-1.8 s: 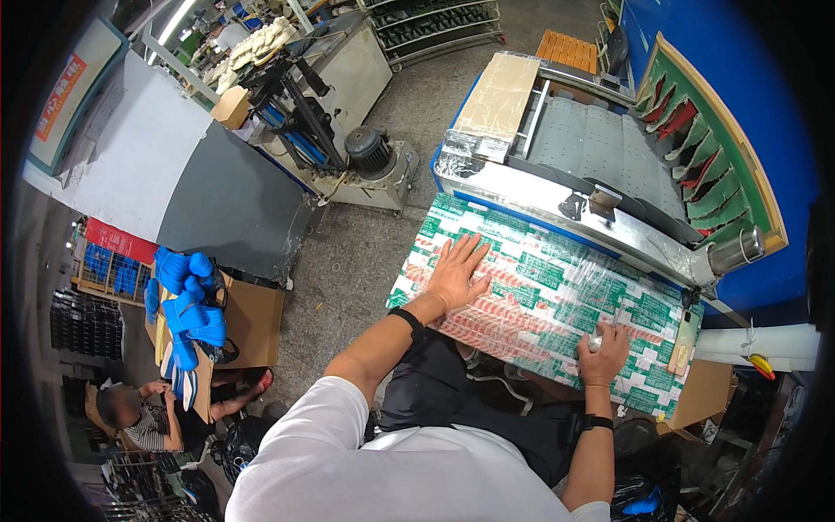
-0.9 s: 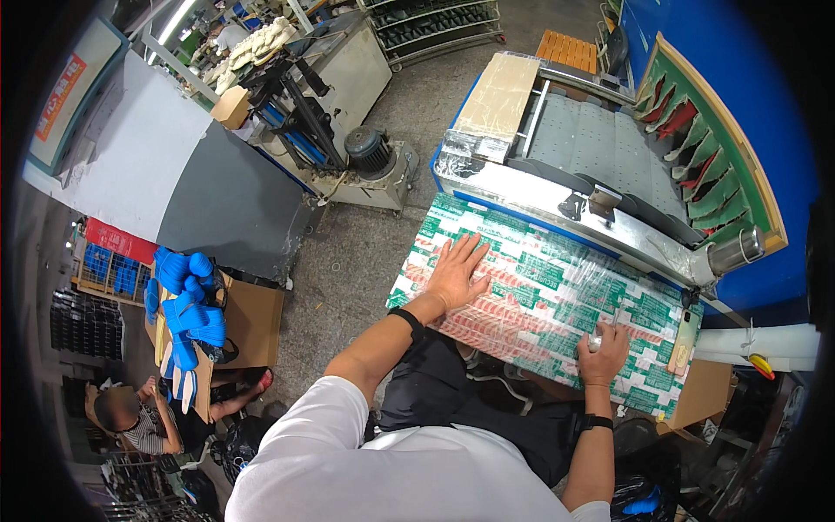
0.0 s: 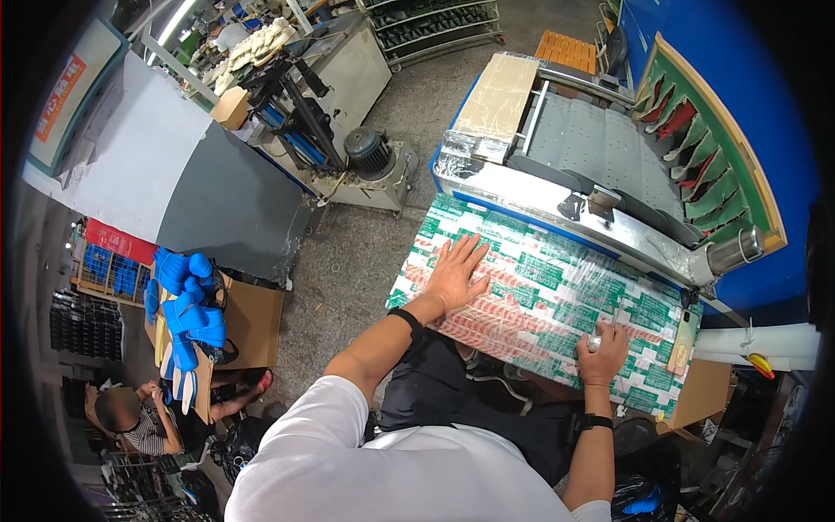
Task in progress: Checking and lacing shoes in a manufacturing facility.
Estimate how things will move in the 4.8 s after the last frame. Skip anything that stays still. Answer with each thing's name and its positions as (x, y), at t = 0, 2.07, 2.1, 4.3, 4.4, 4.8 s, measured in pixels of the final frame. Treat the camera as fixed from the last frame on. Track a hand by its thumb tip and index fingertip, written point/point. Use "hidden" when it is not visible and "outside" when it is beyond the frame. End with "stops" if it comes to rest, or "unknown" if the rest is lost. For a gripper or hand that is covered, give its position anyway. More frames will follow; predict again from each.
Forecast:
cream sneaker: hidden hidden hidden (720, 203) (644, 176) (529, 118)

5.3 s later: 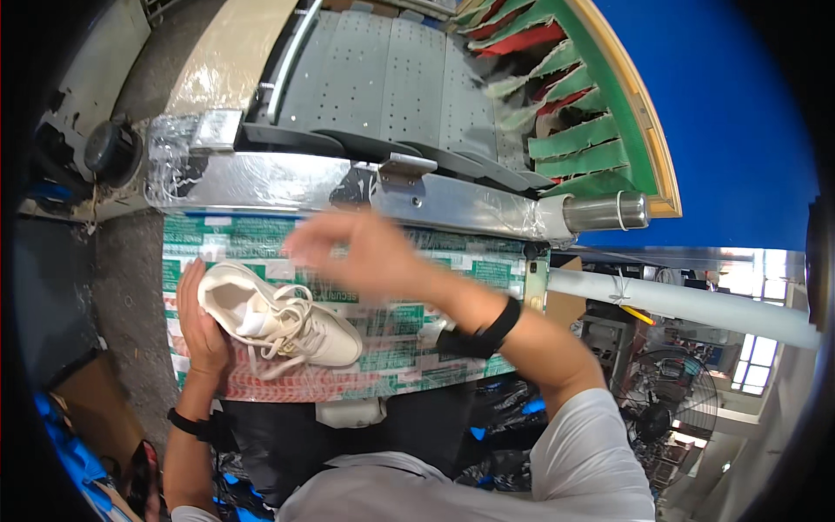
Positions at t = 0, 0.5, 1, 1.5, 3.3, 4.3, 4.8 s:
small squeeze bottle with needle nozzle: (434, 331) (434, 331) (434, 331) (434, 331) (391, 383) (430, 416) (415, 400)
cream sneaker: (278, 322) (280, 301) (269, 315) (257, 359) stops
cream sneaker with green last: hidden (557, 118) (542, 116) (504, 203) (381, 391) (365, 413) (364, 418)
left hand: (205, 308)/(201, 266) (216, 300)/(214, 266) (202, 313)/(201, 273) (193, 320)/(163, 292) (358, 375)/(345, 373) (367, 394)/(365, 393) (362, 407)/(360, 392)
right hand: (308, 254)/(302, 235) (550, 106)/(570, 116) (545, 98)/(546, 105) (570, 240)/(525, 206) (389, 402)/(405, 381) (462, 424)/(426, 394) (445, 423)/(399, 382)

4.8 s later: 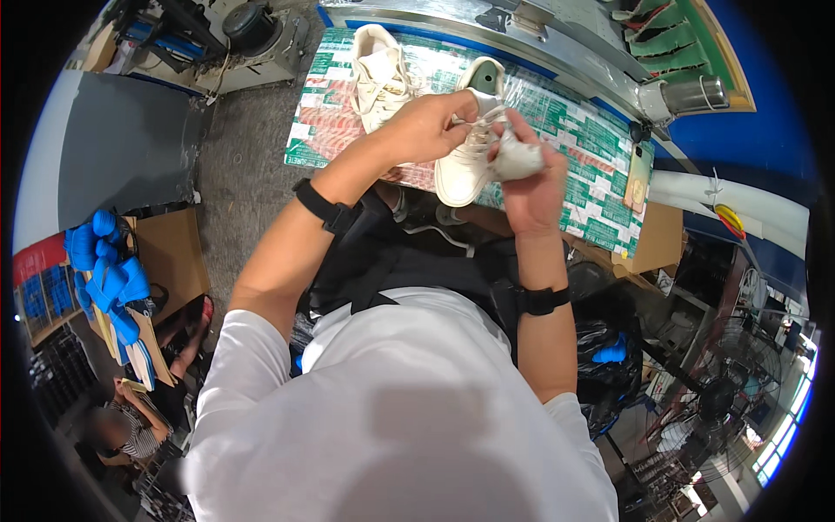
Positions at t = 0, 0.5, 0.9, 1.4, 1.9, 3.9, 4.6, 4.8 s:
small squeeze bottle with needle nozzle: (517, 158) (521, 187) (462, 176) (484, 189) (470, 168) (503, 173) (508, 216) (476, 180)
left hand: (469, 135)/(470, 119) (457, 65)/(463, 28) (473, 115)/(493, 84) (475, 106)/(491, 80) (474, 110)/(492, 81) (489, 97)/(495, 70) stops
right hand: (544, 143)/(507, 115) (516, 187)/(525, 147) (452, 186)/(470, 129) (455, 200)/(466, 157) (447, 178)/(471, 129) (483, 176)/(504, 139) (480, 221)/(508, 163) (455, 187)/(480, 130)

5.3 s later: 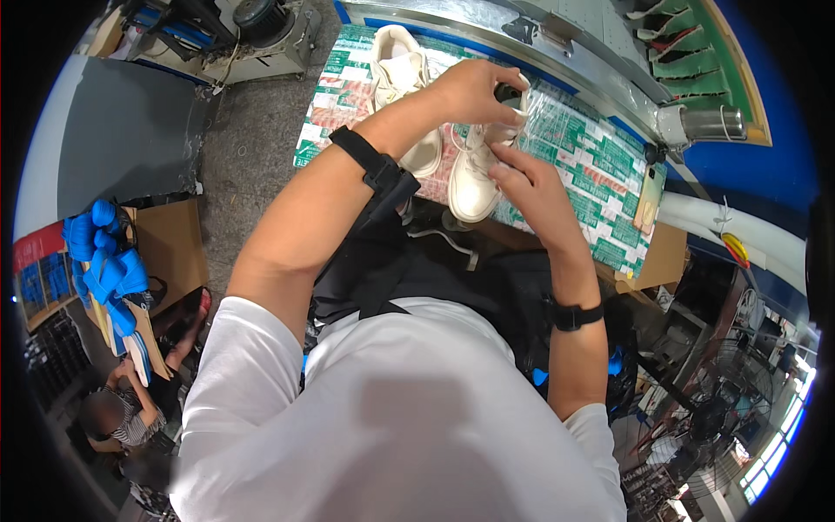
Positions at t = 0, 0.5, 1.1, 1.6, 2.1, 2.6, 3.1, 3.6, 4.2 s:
small squeeze bottle with needle nozzle: (506, 205) (508, 209) (579, 176) (580, 191) (585, 200) (585, 203) (584, 190) (583, 179) (579, 175)
cream sneaker: (402, 86) (402, 86) (413, 97) (430, 159) (443, 128) (433, 174) outside outside outside
cream sneaker with green last: (484, 154) (486, 146) (500, 136) (503, 152) (505, 170) (501, 160) outside outside outside
left hand: (519, 125)/(523, 93) (514, 118)/(525, 84) (435, 73)/(430, 42) (508, 162)/(490, 98) (547, 165)/(501, 95) (528, 138)/(481, 91) outside outside outside
right hand: (494, 177)/(495, 153) (487, 216)/(494, 167) (564, 169)/(605, 153) (577, 183)/(617, 166) (579, 192)/(618, 175) (578, 195)/(617, 179) (573, 184)/(612, 165) (570, 180)/(610, 157) (565, 176)/(605, 154)

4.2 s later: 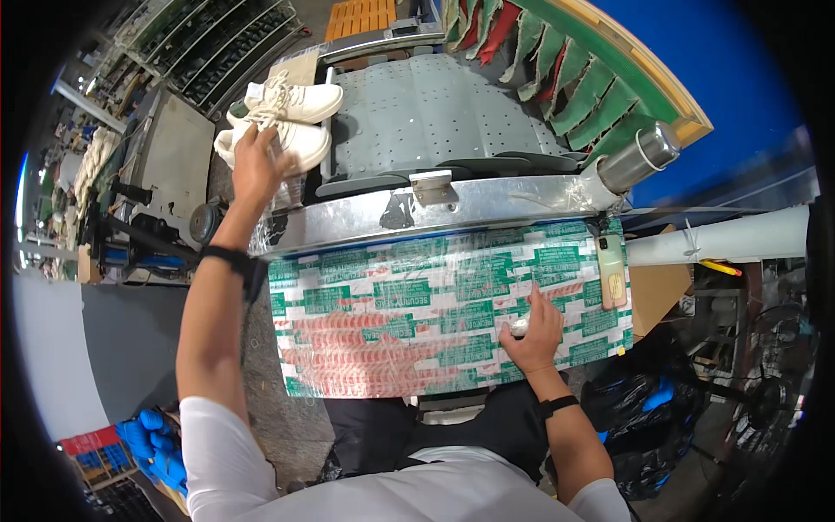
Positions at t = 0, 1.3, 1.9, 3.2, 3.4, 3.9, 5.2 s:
cream sneaker: hidden (582, 97) (579, 95) (504, 99) (504, 99) (504, 99) (409, 99)
cream sneaker with green last: hidden hidden hidden (579, 115) (554, 112) (463, 102) (452, 107)
left hand: (292, 162)/(274, 131) (370, 317)/(371, 291) (369, 319)/(371, 293) (366, 318)/(369, 294) (368, 316)/(370, 292) (363, 317)/(363, 293) (362, 320)/(361, 295)
right hand: (509, 329)/(538, 289) (559, 74)/(583, 69) (565, 84)/(588, 81) (557, 93)/(579, 83) (540, 89)/(564, 80) (446, 108)/(477, 100) (400, 71)/(411, 60)

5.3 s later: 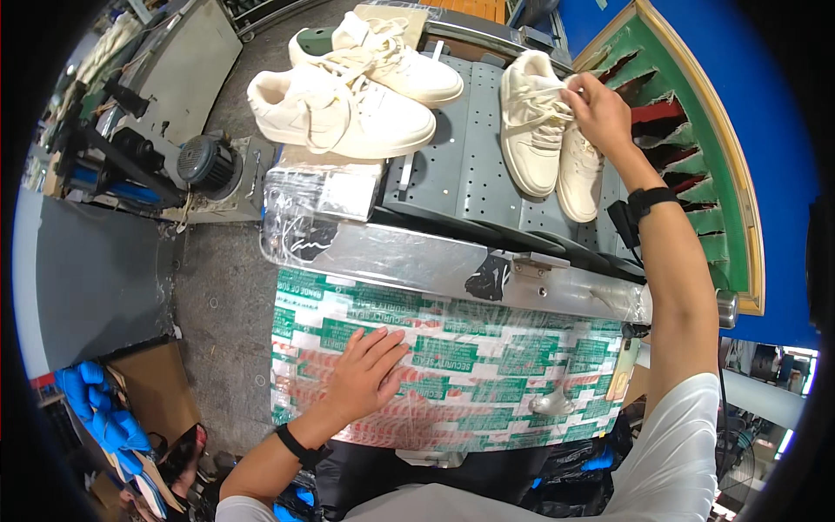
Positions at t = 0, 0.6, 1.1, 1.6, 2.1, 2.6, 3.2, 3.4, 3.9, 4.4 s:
small squeeze bottle with needle nozzle: (552, 403) (552, 403) (552, 403) (552, 403) (535, 401) (530, 449) (473, 444) (412, 480) (497, 472) (504, 450)
cream sneaker: (534, 123) (591, 168) (428, 469) (403, 471) outside stops
cream sneaker with green last: (581, 170) (654, 206) (508, 483) (480, 449) (484, 436) (475, 417) (474, 416) (482, 413) stops
left hand: (396, 373)/(405, 348) (391, 384)/(400, 362) (399, 439)/(344, 386) (410, 417)/(358, 375) (471, 430)/(469, 406) (423, 356)/(413, 338) (494, 401)/(496, 371) (497, 396)/(498, 362) (500, 394)/(488, 357) (505, 397)/(501, 354)
right hand: (560, 93)/(569, 91) (681, 114)/(685, 115) (561, 421)/(576, 400) (484, 427)/(495, 411) (531, 416)/(546, 392) (539, 461)/(528, 444) (441, 478)/(471, 434) (405, 509)/(410, 466) (483, 490)/(519, 455) (494, 472)/(531, 431)

